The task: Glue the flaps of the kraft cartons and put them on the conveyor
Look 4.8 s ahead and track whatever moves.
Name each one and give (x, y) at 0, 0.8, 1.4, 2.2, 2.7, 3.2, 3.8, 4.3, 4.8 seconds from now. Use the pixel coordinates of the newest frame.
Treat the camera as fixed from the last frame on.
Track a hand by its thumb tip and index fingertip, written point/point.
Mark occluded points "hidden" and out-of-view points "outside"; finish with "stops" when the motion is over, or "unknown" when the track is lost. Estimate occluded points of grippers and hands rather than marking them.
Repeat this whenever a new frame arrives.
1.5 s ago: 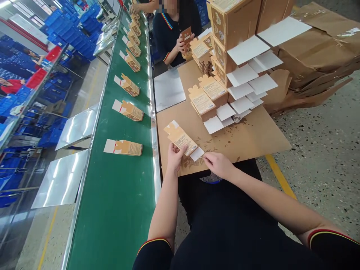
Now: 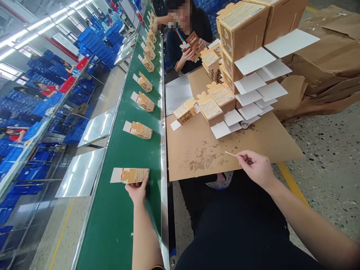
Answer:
thin glue stick: (231, 154) (252, 133) (253, 130) (212, 160) (229, 163) (231, 162) (226, 161) (255, 158) (255, 150)
small kraft carton: (132, 175) (145, 106) stops
small kraft carton: (184, 111) (185, 117) (181, 130) (189, 145) (197, 153) (157, 162) (133, 170) (141, 138) (141, 138)
left hand: (143, 177)/(125, 181) (183, 120)/(179, 117) (185, 143)/(178, 131) (197, 155)/(186, 146) (206, 162)/(193, 151) (170, 164)/(155, 160) (151, 168)/(135, 169) (140, 167)/(128, 171) (180, 108)/(177, 108)
right hand: (236, 156)/(238, 161) (257, 137)/(257, 141) (258, 133)/(260, 138) (215, 162)/(215, 167) (235, 165)/(236, 172) (237, 164)/(236, 170) (231, 162)/(233, 167) (261, 161)/(260, 165) (261, 153)/(260, 159)

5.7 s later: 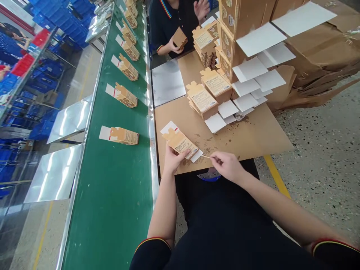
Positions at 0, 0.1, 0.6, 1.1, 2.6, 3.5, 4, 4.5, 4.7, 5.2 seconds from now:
thin glue stick: (206, 157) (203, 159) (225, 158) (224, 162) (223, 152) (231, 157) (228, 153) (226, 151) (234, 147) (261, 147)
small kraft carton: (181, 143) (181, 143) (188, 150) (150, 158) (117, 133) stops
small kraft carton: (179, 39) (179, 39) (179, 39) (179, 39) (183, 141) (195, 154) (157, 157) (123, 167) (122, 165) (113, 157)
left hand: (189, 150)/(177, 140) (189, 150)/(178, 141) (197, 157)/(183, 145) (165, 158)/(147, 156) (187, 148)/(183, 143) (204, 161)/(187, 149) (173, 157)/(162, 152) (140, 162)/(120, 166) (140, 167)/(113, 169) (122, 125)/(117, 124)
right hand: (213, 159)/(212, 164) (207, 160)/(207, 165) (230, 161)/(231, 166) (230, 164)/(231, 170) (230, 155)/(228, 158) (237, 159)/(236, 164) (234, 156)/(234, 161) (230, 152)/(232, 156) (239, 148)/(241, 153) (265, 150)/(268, 154)

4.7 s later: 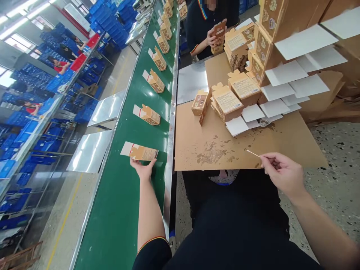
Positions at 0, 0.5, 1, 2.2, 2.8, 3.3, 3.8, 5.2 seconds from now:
thin glue stick: (253, 154) (286, 158) (314, 154) (216, 155) (242, 162) (248, 158) (241, 155) (276, 125)
small kraft carton: (142, 153) (137, 144) (144, 138) (202, 139) (205, 145) (151, 154) (143, 155) (146, 139)
left hand: (156, 157)/(134, 155) (148, 118)/(144, 116) (143, 134)/(138, 136) (210, 147)/(202, 137) (213, 155)/(204, 143) (168, 155)/(157, 152) (157, 154)/(148, 153) (147, 139)/(141, 132)
right hand: (259, 155)/(260, 161) (291, 161)/(293, 167) (313, 157)/(317, 162) (219, 157)/(220, 163) (248, 165)/(247, 171) (253, 161)/(252, 166) (246, 157)/(247, 160) (283, 130)/(282, 135)

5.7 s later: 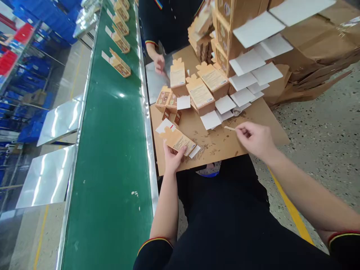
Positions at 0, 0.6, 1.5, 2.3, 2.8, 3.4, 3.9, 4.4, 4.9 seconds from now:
thin glue stick: (230, 128) (201, 151) (216, 167) (214, 159) (243, 143) (240, 115) (224, 138) (196, 152) (214, 160)
small kraft carton: (177, 140) (177, 139) (183, 145) (127, 170) (124, 141) stops
small kraft carton: hidden hidden hidden (162, 86) (162, 86) (149, 90) (170, 142) (172, 142) (179, 147)
left hand: (184, 148)/(171, 136) (184, 145)/(172, 134) (193, 151)/(181, 144) (145, 166)/(128, 164) (121, 167)/(103, 171) (150, 98)/(146, 100) (178, 147)/(168, 140) (183, 147)/(169, 138) (191, 153)/(178, 147)
right hand: (236, 132)/(234, 134) (203, 154)/(204, 159) (225, 168)/(224, 176) (221, 162)/(222, 167) (249, 147)/(247, 150) (245, 118)/(245, 124) (229, 138)/(227, 141) (199, 154)/(200, 159) (222, 163)/(220, 169)

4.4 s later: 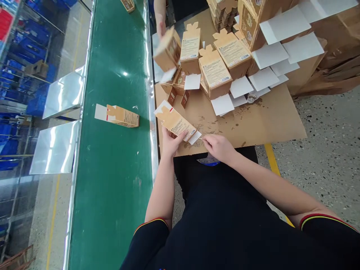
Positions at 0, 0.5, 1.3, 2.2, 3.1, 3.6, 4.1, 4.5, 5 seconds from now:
thin glue stick: (200, 139) (218, 149) (223, 143) (251, 99) (204, 141) (221, 151) (224, 149) (234, 138) (261, 112)
small kraft carton: (177, 124) (184, 130) (119, 150) (120, 58) stops
small kraft carton: (167, 49) (167, 49) (167, 49) (144, 66) (180, 124) (191, 131) (146, 143) (116, 79) (116, 79)
left hand: (187, 132)/(173, 121) (195, 139)/(182, 132) (135, 147)/(114, 151) (153, 81)/(140, 81) (192, 130)/(180, 122) (200, 136)/(182, 132) (155, 139)/(130, 141) (118, 158)/(92, 169) (175, 48)/(164, 55)
right hand: (203, 141)/(204, 146) (226, 152)/(223, 158) (231, 146)/(229, 151) (254, 101)/(253, 107) (209, 143)/(207, 148) (229, 153)/(226, 159) (232, 152)/(229, 158) (242, 141)/(239, 146) (266, 116)/(264, 122)

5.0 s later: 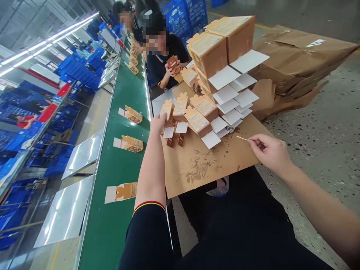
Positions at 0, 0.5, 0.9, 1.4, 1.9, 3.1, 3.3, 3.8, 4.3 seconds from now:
thin glue stick: (242, 138) (233, 128) (206, 169) (222, 167) (226, 169) (246, 153) (249, 141) (233, 129) (202, 177)
small kraft carton: (167, 113) (166, 154) (181, 156) (190, 162) (172, 169) (140, 161) stops
small kraft carton: hidden hidden (168, 117) (168, 117) (168, 117) (167, 114) (155, 123) (179, 163) (180, 163)
left hand: (168, 108)/(161, 114) (171, 159)/(166, 151) (191, 161)/(181, 157) (202, 167)/(185, 163) (186, 168)/(169, 165) (168, 114)/(165, 117) (156, 126)/(151, 125) (184, 167)/(176, 158) (188, 169)/(176, 161)
right hand: (247, 140)/(249, 145) (238, 129)/(240, 133) (209, 170)/(211, 176) (229, 168)/(229, 174) (233, 171)/(233, 177) (253, 155)/(252, 159) (255, 143)/(255, 147) (239, 130)/(241, 136) (203, 177)/(206, 184)

